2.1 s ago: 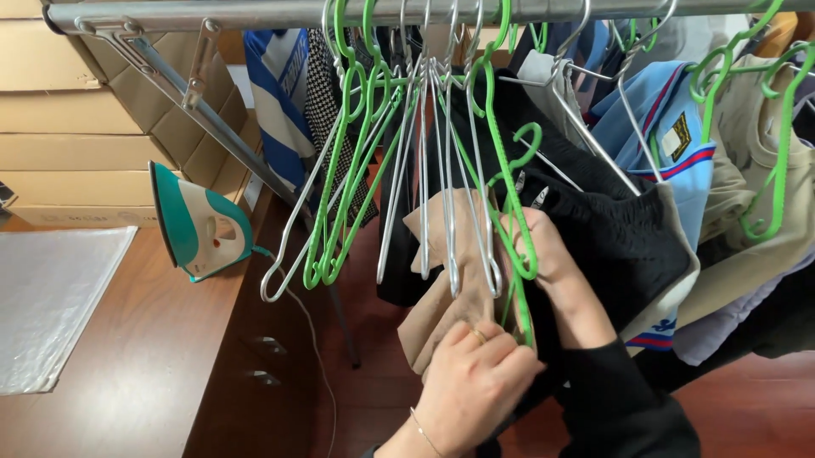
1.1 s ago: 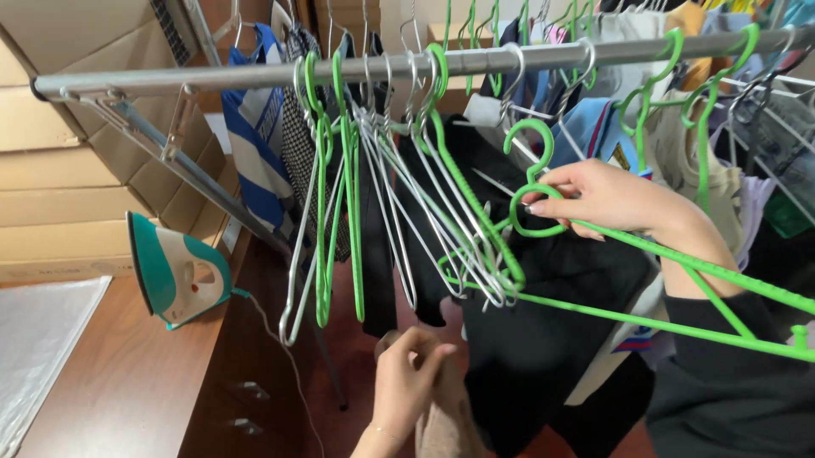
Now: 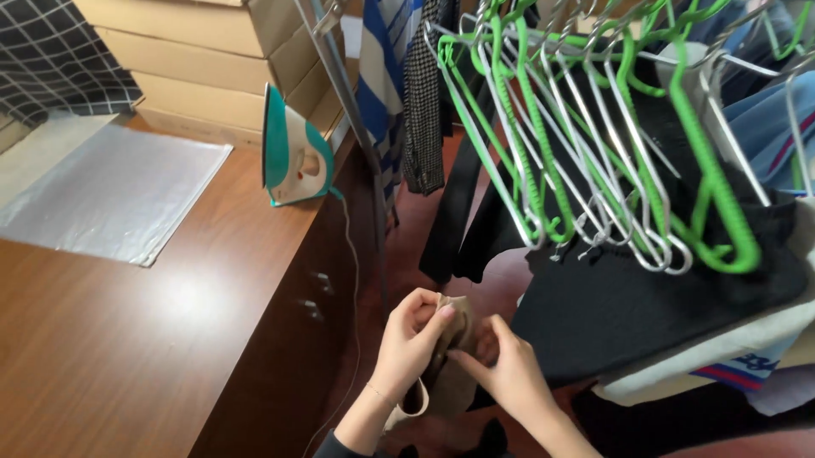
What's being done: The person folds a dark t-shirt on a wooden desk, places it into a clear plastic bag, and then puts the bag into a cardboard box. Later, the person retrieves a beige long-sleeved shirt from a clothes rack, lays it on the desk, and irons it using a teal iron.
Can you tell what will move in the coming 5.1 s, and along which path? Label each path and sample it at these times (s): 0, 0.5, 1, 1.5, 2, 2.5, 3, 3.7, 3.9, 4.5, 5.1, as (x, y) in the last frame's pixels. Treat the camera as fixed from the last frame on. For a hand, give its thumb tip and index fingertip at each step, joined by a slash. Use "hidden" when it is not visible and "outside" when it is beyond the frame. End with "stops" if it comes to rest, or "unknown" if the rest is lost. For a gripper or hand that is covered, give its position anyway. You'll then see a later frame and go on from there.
beige patterned t-shirt: (448, 356) (435, 378) (477, 371) (390, 391) (282, 449) outside (45, 389) (50, 382) (60, 391) (104, 380) (98, 386)
left hand: (450, 307)/(443, 316) (421, 443)/(381, 361) (360, 377)/(366, 367) outside outside outside outside outside outside outside outside
right hand: (450, 357)/(476, 346) (467, 322)/(468, 333) (543, 326)/(536, 320) (526, 290)/(511, 282) (391, 266)/(384, 256) (241, 178)/(264, 189) (23, 126)/(48, 135) (107, 200)/(125, 186) (161, 183)/(171, 179) (213, 176)/(226, 173) (265, 280)/(283, 275)

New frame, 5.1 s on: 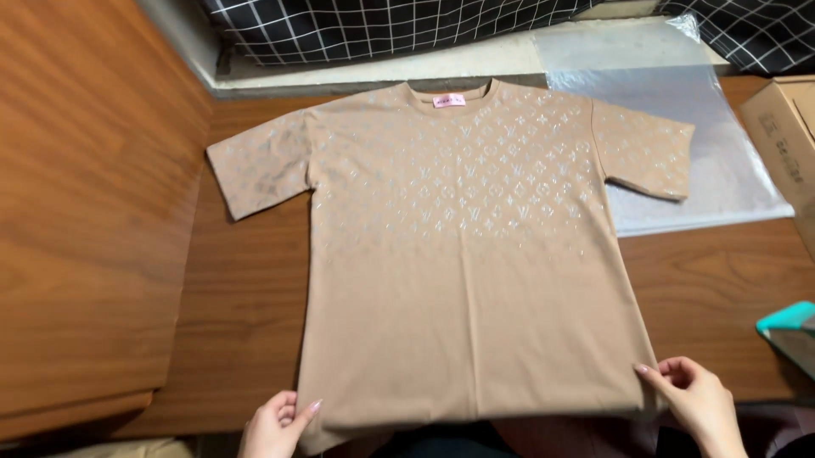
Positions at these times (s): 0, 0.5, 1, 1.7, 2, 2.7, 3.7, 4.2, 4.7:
teal and white iron: (792, 333) (792, 333) (792, 333) outside (801, 377) (311, 230) (296, 179) (273, 187) (252, 183)
left hand: (317, 405)/(301, 404) (309, 411)/(289, 407) (424, 340)/(405, 310) (422, 340)/(406, 313) (414, 332)/(402, 308) (232, 198)/(222, 180) (237, 181)/(234, 167) (256, 144)/(262, 168) (226, 128)/(260, 155)
right hand: (640, 367)/(653, 378) (654, 378)/(682, 380) (687, 400)/(747, 397) outside outside (251, 186)/(278, 209) (291, 143)/(310, 151) (341, 215)/(353, 191) (301, 179)/(315, 163)

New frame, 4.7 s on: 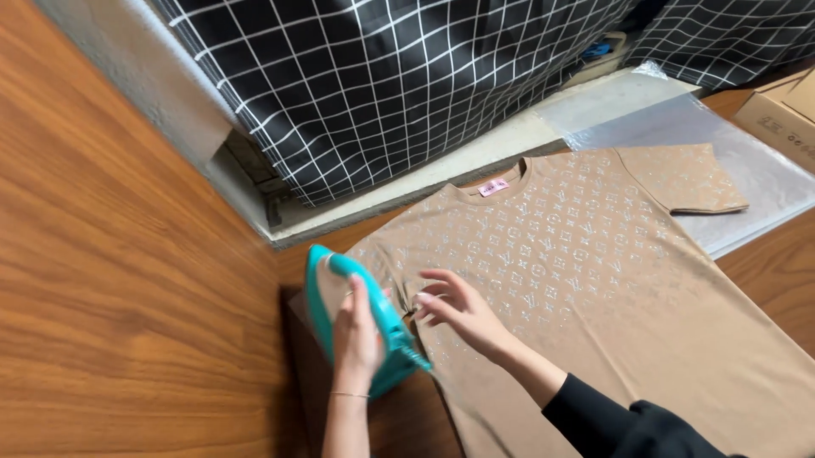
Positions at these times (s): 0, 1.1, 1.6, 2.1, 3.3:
teal and white iron: (359, 318) (539, 223) (676, 179) (659, 197) (455, 265)
left hand: (354, 276)/(373, 290) (393, 297)/(369, 278) (393, 295)/(368, 279) (630, 172)/(618, 184) (411, 240)/(412, 253)
right hand: (424, 300)/(419, 278) (531, 209)/(535, 213) (660, 166)/(665, 176) (678, 193)/(668, 192) (671, 195)/(663, 190)

